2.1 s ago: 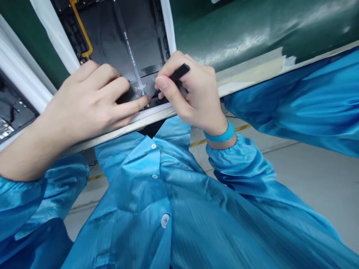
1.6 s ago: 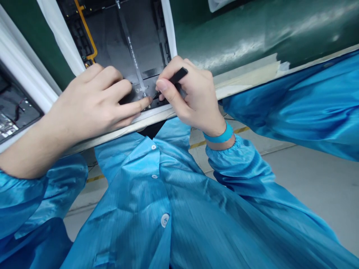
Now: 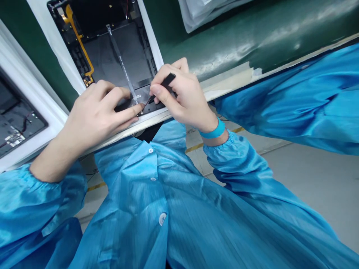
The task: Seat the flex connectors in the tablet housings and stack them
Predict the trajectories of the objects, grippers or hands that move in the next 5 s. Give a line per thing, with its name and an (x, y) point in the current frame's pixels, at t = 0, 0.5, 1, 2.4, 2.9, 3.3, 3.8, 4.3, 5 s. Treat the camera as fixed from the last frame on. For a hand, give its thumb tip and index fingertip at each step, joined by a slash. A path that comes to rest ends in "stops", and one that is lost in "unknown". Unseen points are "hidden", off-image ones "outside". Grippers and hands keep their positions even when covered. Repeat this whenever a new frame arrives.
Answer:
black tweezers: (161, 87) (157, 89) (164, 81) (168, 81) (158, 90) (164, 78) (170, 74) (172, 73) (163, 155)
black tablet housing on white sheet: (109, 49) (109, 49) (109, 49) (109, 49) (109, 49) (109, 49) (109, 49) (109, 49) (115, 61)
left hand: (135, 120)/(141, 106) (134, 114)/(139, 108) (141, 103)/(138, 106) (143, 99)/(134, 101) (131, 120)/(144, 110) (134, 119)/(147, 106) (139, 113)/(151, 100) (143, 108)/(152, 96) outside
right hand: (149, 86)/(151, 97) (142, 90)/(148, 99) (155, 72)/(155, 90) (156, 74)/(155, 90) (142, 87)/(149, 101) (153, 72)/(154, 91) (160, 66)/(158, 86) (162, 64)/(156, 84) (160, 141)/(159, 161)

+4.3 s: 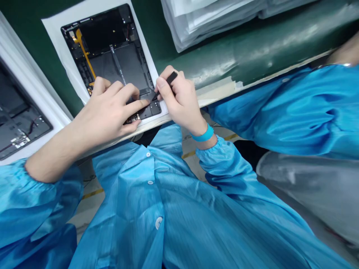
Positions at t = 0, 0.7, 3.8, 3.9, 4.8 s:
black tweezers: (165, 84) (157, 156) (170, 120) (145, 139) (145, 85)
black tablet housing on white sheet: (111, 64) (117, 73) (8, 100) stops
black tablet housing on white sheet: hidden outside (123, 35) (109, 73) (106, 79)
left hand: (140, 113)/(149, 103) (98, 18)/(85, 12) outside outside/(57, 14) (131, 127)/(130, 130)
right hand: (156, 77)/(152, 93) (154, 142)/(154, 161) (148, 102)/(159, 118) (123, 139)/(142, 146) (130, 85)/(143, 95)

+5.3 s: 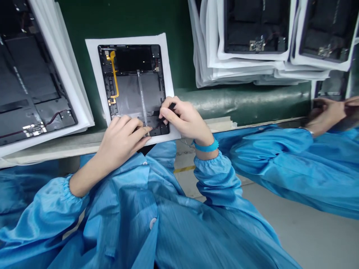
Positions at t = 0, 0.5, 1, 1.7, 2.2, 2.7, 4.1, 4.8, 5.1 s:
black tweezers: (168, 110) (181, 112) (179, 119) (171, 124) (169, 125) (170, 124) (172, 117) (175, 114) (181, 115)
left hand: (149, 135)/(149, 129) (149, 135)/(151, 130) (146, 136)/(152, 132) (143, 136)/(147, 134) (143, 138)/(142, 132) (146, 137)/(141, 132) (144, 138)/(150, 129) (144, 134)/(152, 126) (153, 133)/(154, 122)
right hand: (158, 111)/(162, 118) (175, 106)/(169, 117) (171, 116)/(167, 124) (165, 122)/(160, 130) (164, 122)/(159, 130) (165, 122)/(159, 129) (168, 114)/(161, 121) (176, 108)/(164, 116) (180, 109)/(167, 117)

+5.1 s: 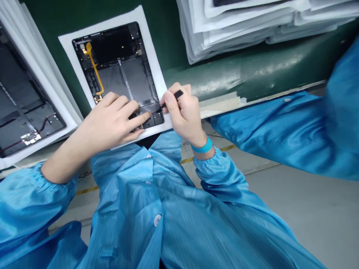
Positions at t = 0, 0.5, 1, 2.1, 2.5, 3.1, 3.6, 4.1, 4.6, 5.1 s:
black tweezers: (170, 100) (167, 102) (163, 105) (164, 104) (165, 104) (166, 103) (166, 102) (198, 119) (146, 153) (115, 175)
black tablet housing on white sheet: (117, 78) (117, 78) (117, 78) (117, 78) (117, 78) (117, 78) (117, 78) (117, 78) (122, 90) (37, 91)
left hand: (145, 125)/(145, 113) (144, 126)/(143, 117) (145, 125)/(144, 116) (145, 128)/(144, 114) (146, 128)/(143, 115) (146, 128)/(149, 114) (146, 130)/(150, 111) (132, 90)/(135, 59) (98, 46)/(87, 40) outside
right hand: (166, 93)/(158, 106) (162, 96)/(155, 109) (156, 102)/(152, 111) (159, 99)/(153, 109) (160, 99)/(154, 109) (161, 98)/(155, 108) (162, 96)/(155, 107) (193, 116)/(185, 132) (144, 140)/(127, 140) (85, 172)/(74, 163)

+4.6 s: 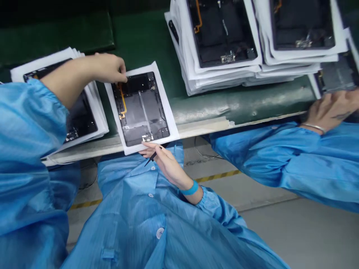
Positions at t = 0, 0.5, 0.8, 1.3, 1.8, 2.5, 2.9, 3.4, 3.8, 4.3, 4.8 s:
black tweezers: (154, 155) (132, 163) (79, 163) (89, 154) (112, 173) (211, 127) (239, 82) (143, 154) (161, 137) (157, 118) (165, 113)
black tablet housing on white sheet: (140, 108) (97, 103) (62, 108) (59, 111) (81, 119) stops
black tablet housing on white sheet: (222, 28) (222, 28) (222, 28) (222, 28) (222, 28) (207, 26) (206, 30) (137, 104) (136, 107) (139, 101) (139, 101)
left hand: (128, 81)/(121, 77) (55, 48)/(61, 49) (28, 69)/(35, 64) unknown
right hand: (155, 143)/(140, 145) (114, 156)/(101, 153) (59, 147)/(56, 152) (67, 143)/(65, 148) (89, 163)/(85, 174) (220, 109)/(191, 117) (253, 54)/(227, 63) (143, 140)/(126, 137) (155, 126)/(150, 141) (148, 114)/(154, 125) (159, 108)/(159, 121)

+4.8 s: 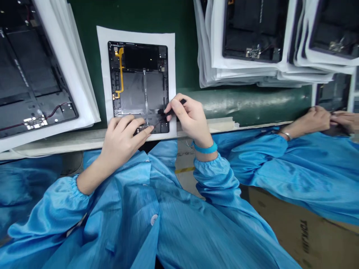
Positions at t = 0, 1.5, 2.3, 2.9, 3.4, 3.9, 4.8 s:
black tweezers: (175, 107) (169, 122) (185, 116) (191, 116) (188, 118) (172, 122) (169, 122)
left hand: (145, 133)/(155, 131) (142, 135)/(147, 126) (150, 124)/(149, 129) (158, 129)/(155, 135) (156, 127)/(150, 129) (144, 135)/(149, 129) (141, 136)/(148, 128)
right hand: (171, 99)/(164, 114) (162, 121)/(157, 127) (190, 108)/(169, 114) (200, 107)/(180, 114) (194, 110)/(178, 119) (165, 119)/(163, 128) (163, 120)/(156, 126)

